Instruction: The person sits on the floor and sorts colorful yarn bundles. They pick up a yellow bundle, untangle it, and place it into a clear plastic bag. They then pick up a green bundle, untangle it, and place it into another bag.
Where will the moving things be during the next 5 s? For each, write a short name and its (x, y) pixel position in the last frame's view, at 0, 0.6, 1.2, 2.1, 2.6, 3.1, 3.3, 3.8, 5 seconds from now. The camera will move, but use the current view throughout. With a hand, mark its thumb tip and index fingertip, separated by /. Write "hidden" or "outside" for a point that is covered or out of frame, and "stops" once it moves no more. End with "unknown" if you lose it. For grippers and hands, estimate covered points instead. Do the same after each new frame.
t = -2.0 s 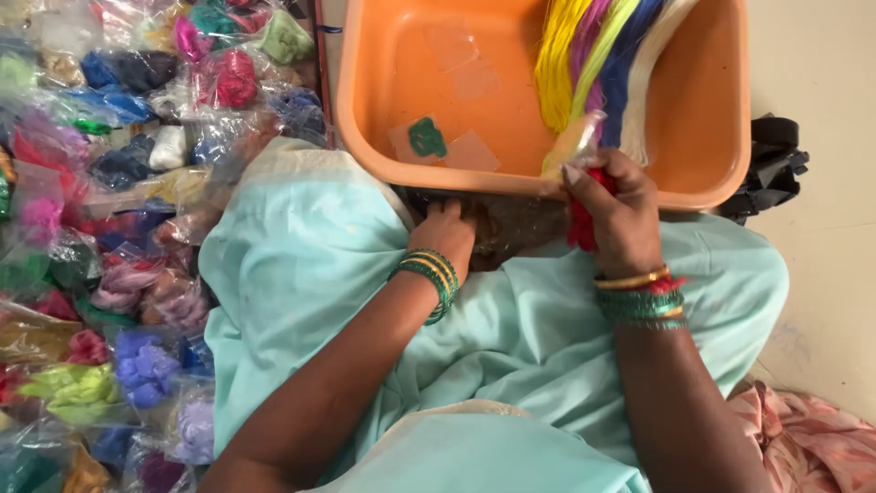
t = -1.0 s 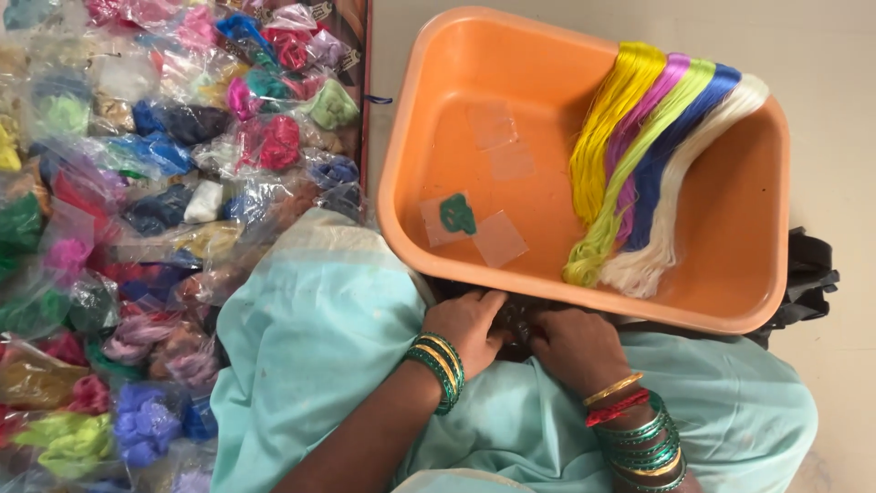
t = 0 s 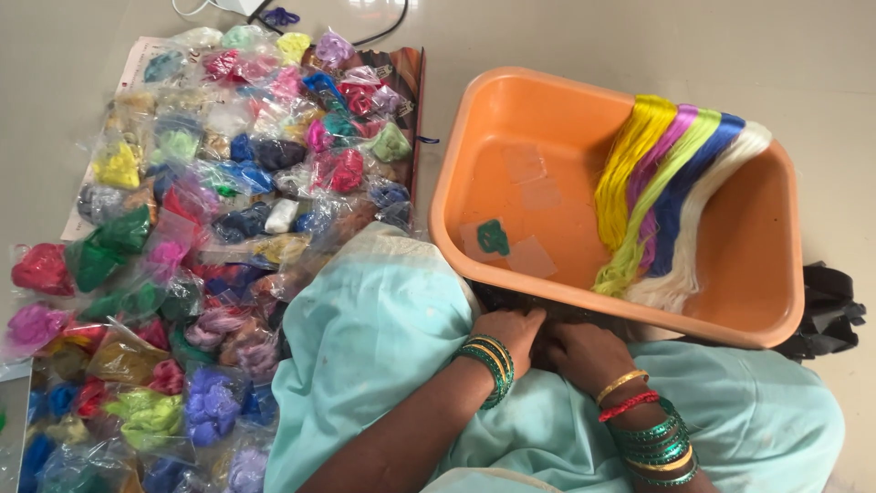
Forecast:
red yarn bundle: hidden (553, 353) (605, 336) (588, 337) (587, 335) (592, 341) (595, 345) (593, 348) outside
orange plastic tub: (616, 205) (616, 205) (614, 196) (626, 220) (616, 221) (625, 227) (630, 230) (628, 232) (606, 237)
right hand: (550, 348)/(549, 342) (536, 362)/(538, 349) (582, 328)/(591, 283) (574, 343)/(590, 279) (571, 345)/(588, 280) (577, 349)/(598, 279) (578, 353)/(602, 283) (577, 354)/(605, 282) (608, 463)/(602, 455)

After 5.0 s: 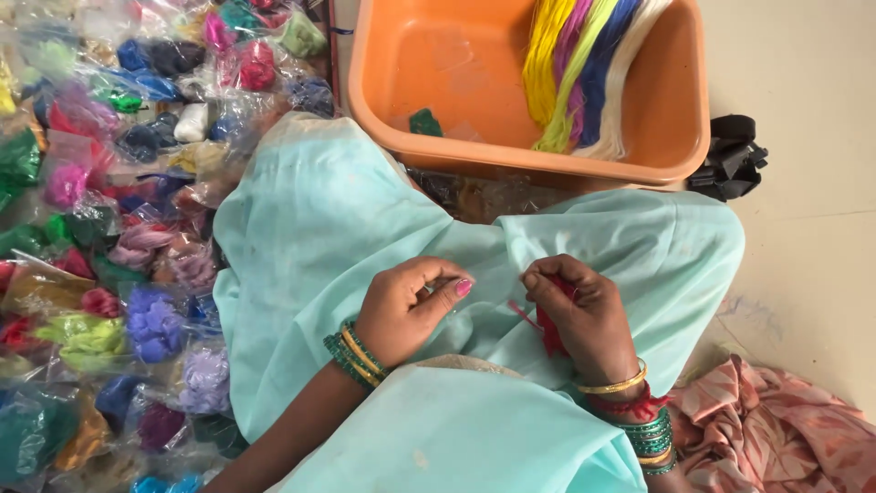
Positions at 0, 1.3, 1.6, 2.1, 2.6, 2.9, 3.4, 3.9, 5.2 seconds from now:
red yarn bundle: (553, 312) (544, 320) (538, 316) (541, 324) (492, 266) (461, 304) (455, 329) (448, 328) hidden
small clear plastic bag: (493, 304) (493, 307) (493, 311) (492, 308) (474, 302) (462, 318) (455, 332) (448, 330) hidden
left hand: (468, 289)/(464, 277) (474, 298)/(465, 295) (477, 302)/(465, 298) (463, 310)/(473, 306) (465, 317)/(474, 323) (462, 322)/(465, 323) (458, 324)/(455, 293) (446, 310)/(443, 305) unknown
right hand: (531, 280)/(527, 278) (517, 320)/(515, 291) (512, 321)/(513, 291) (521, 323)/(518, 310) (480, 269)/(499, 243) (484, 327)/(468, 302) (484, 343)/(460, 329) (473, 359)/(454, 333) (486, 292)/(473, 285)

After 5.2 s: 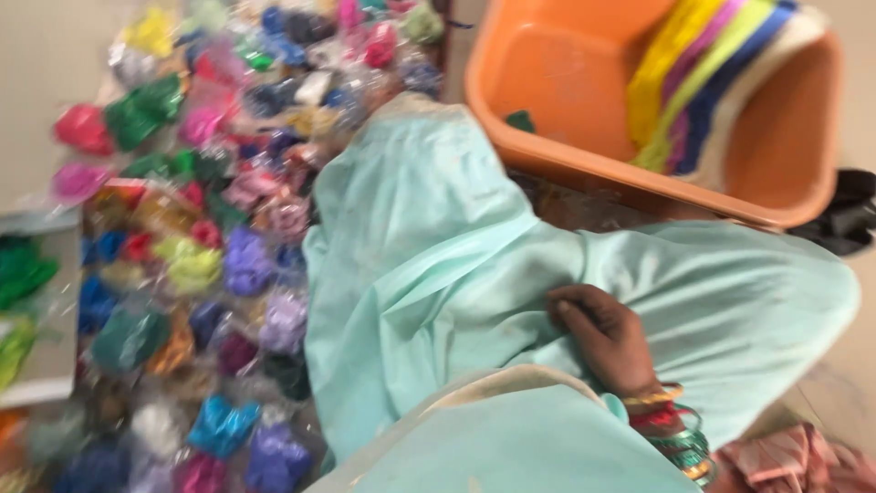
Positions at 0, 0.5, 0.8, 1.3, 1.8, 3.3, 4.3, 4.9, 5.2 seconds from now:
yellow yarn skein: (654, 68) (654, 68) (654, 68) (654, 68) (667, 53) (674, 181) (771, 336) (675, 316) (664, 292)
orange plastic tub: (654, 96) (654, 96) (654, 96) (652, 82) (652, 60) (633, 94) stops
right hand: (567, 308)/(553, 298) (547, 309)/(538, 303) (567, 271)/(568, 257) (633, 210)/(632, 185) (669, 79)/(688, 47) (739, 188)/(716, 140) (662, 324)/(670, 261) (714, 347)/(750, 269) (699, 330)/(680, 281)

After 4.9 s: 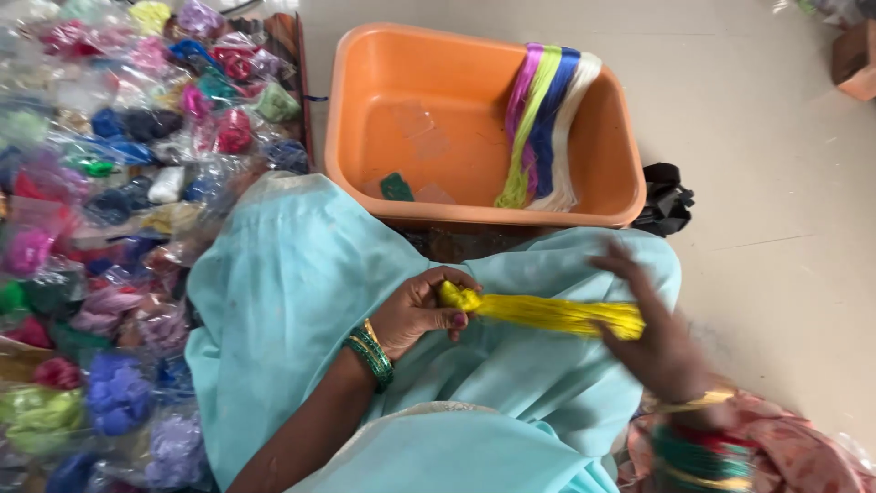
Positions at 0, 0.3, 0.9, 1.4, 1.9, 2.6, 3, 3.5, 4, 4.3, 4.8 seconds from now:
yellow yarn skein: (554, 314) (540, 296) (570, 307) (557, 294) (574, 305) (578, 301) (540, 281) (544, 300) (554, 300) (547, 298) (574, 305)
left hand: (466, 319)/(474, 291) (448, 296)/(455, 275) (455, 298)/(456, 272) (442, 279)/(441, 261) (447, 291)/(450, 270) (452, 284)/(456, 260) (441, 278)/(441, 262) (446, 285)/(448, 263) (447, 281)/(448, 263) (457, 296)/(461, 270) (451, 294)/(451, 269)
right hand: (590, 331)/(594, 260) (579, 319)/(552, 282) (493, 326)/(498, 248) (720, 331)/(701, 295) (488, 302)/(466, 251) (510, 309)/(506, 239) (653, 306)/(631, 270) (513, 306)/(511, 239) (708, 330)/(692, 293) (571, 292)/(560, 242) (682, 321)/(664, 298)

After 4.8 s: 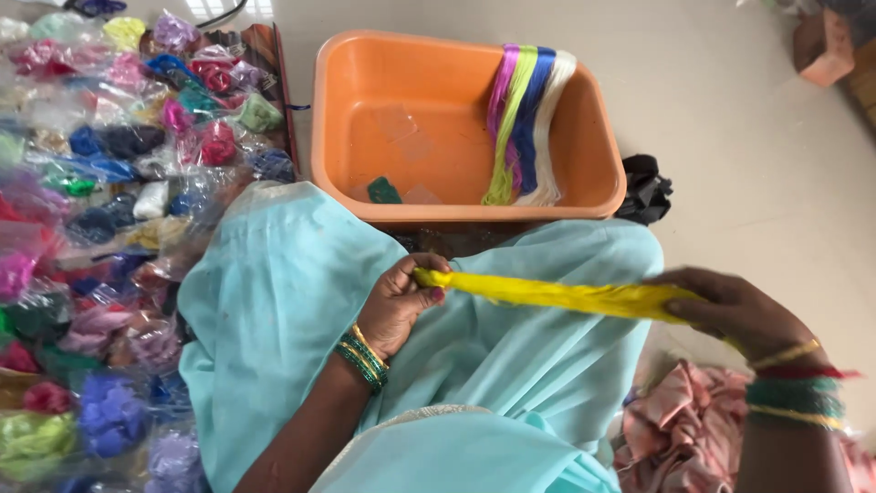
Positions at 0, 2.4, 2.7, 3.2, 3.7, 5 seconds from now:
yellow yarn skein: (561, 296) (556, 290) (552, 291) (553, 292) (554, 294) (532, 307)
left hand: (442, 293)/(441, 270) (447, 295)/(450, 267) (443, 296)/(449, 263) (439, 304)/(441, 275) (443, 304)/(445, 281) (443, 313)/(450, 284)

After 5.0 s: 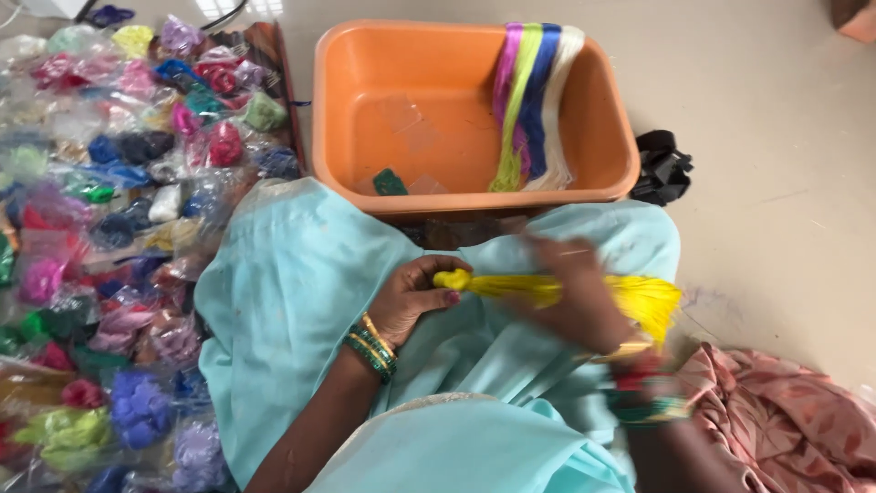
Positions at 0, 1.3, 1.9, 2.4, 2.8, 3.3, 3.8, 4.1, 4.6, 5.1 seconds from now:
yellow yarn skein: (547, 289) (545, 264) (573, 284) (573, 284) (562, 271) (563, 276) (565, 288) (547, 287) (557, 273) (577, 282)
left hand: (457, 297)/(464, 269) (440, 278)/(446, 257) (446, 283)/(445, 263) (456, 292)/(458, 270) (443, 274)/(440, 258) (450, 291)/(441, 275) (456, 297)/(450, 277) stops
right hand: (535, 294)/(530, 234) (651, 265)/(638, 247) (483, 303)/(474, 251) (477, 288)/(471, 290) (705, 289)/(680, 270) (478, 294)/(458, 235) (738, 302)/(731, 259) (556, 301)/(561, 227) (695, 268)/(674, 242) (485, 313)/(473, 242)

